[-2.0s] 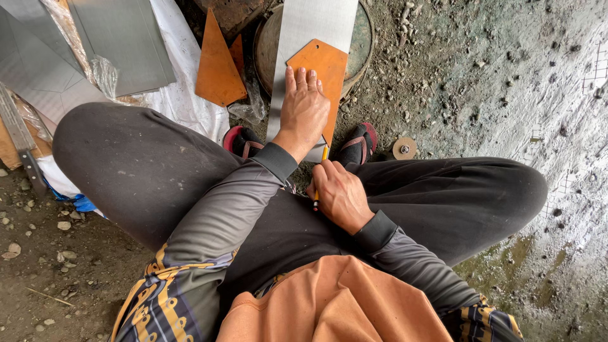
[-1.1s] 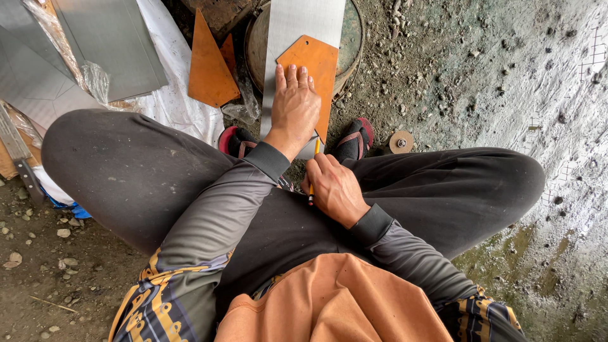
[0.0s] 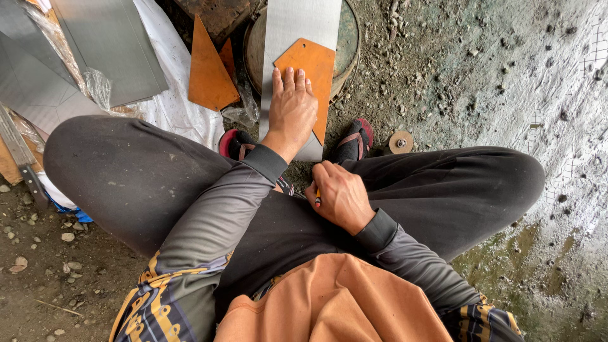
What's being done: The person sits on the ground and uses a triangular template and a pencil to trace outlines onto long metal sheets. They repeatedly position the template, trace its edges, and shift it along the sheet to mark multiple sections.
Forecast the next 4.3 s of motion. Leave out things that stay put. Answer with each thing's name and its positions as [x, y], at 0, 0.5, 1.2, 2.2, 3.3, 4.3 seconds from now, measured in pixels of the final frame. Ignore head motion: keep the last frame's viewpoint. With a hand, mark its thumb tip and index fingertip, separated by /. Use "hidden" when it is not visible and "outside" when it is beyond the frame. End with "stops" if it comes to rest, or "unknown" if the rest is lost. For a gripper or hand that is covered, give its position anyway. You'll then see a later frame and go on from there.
yellow pencil: [317, 195] [410, 59] [337, 7] [353, 12] [280, 13] [333, 93]
wide orange template: [310, 79] [312, 76] [309, 65] [305, 63] [297, 61] [315, 124]
left hand: [305, 99]/[305, 78] [306, 100]/[303, 76] [299, 98]/[299, 76] [297, 104]/[299, 77] [299, 99]/[297, 75] [307, 111]/[299, 97]
right hand: [310, 184]/[321, 180] [399, 61]/[406, 59] [336, 3]/[339, 5] [351, 11]/[355, 15] [277, 13]/[281, 17] [321, 98]/[346, 106]

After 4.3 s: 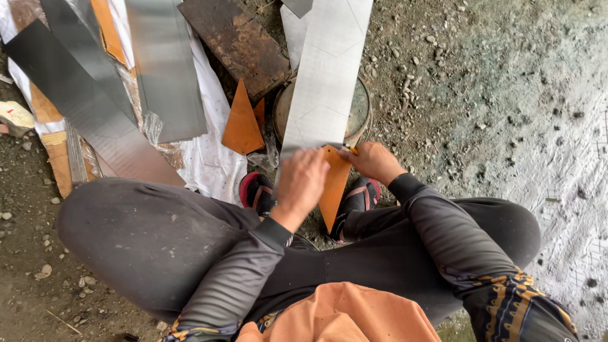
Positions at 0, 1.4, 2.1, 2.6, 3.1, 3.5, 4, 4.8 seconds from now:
yellow pencil: [352, 150] [446, 130] [424, 117] [381, 127] [301, 157] [361, 160] [368, 154] [376, 147]
wide orange template: [332, 181] [405, 131] [381, 117] [347, 138] [251, 148] stops
rust-speckled orange triangular template: [259, 113] [268, 103] [262, 119] [249, 157] [223, 182] [310, 154] outside [358, 131]
long silver metal sheet: [324, 84] [324, 84] [324, 84] [324, 84] [324, 84] [324, 84] [324, 84] [344, 110]
left hand: [327, 164]/[321, 152] [271, 113]/[267, 106] [253, 117]/[252, 107] [228, 157]/[223, 150] [185, 162]/[202, 165] [207, 202]/[192, 190] [230, 192]/[203, 164] [318, 166]/[308, 183]
right hand: [341, 153]/[363, 162] [422, 126]/[439, 139] [402, 117]/[410, 127] [365, 130]/[373, 137] [285, 161]/[289, 156] [354, 176]/[349, 181] [597, 242]/[591, 242] [369, 148]/[378, 151]

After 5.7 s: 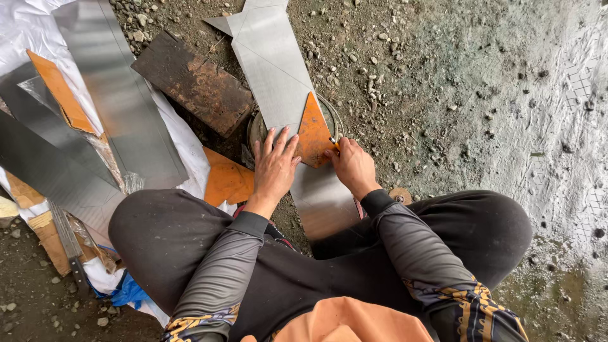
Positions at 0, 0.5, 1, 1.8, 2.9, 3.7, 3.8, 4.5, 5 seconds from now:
long silver metal sheet: [290, 114] [289, 111] [289, 106] [288, 106] [288, 101] stops

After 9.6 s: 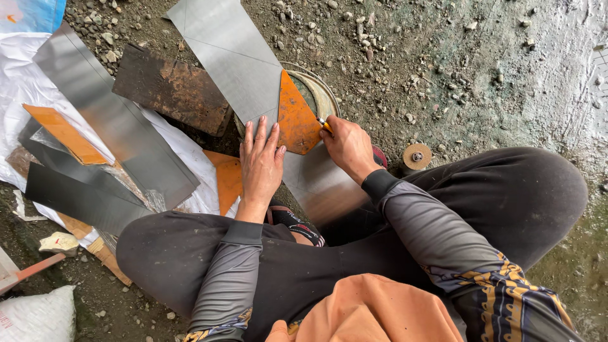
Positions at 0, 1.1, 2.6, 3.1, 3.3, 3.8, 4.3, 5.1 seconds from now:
right hand: [322, 133]/[331, 131] [323, 131]/[332, 126] [326, 128]/[326, 119] stops

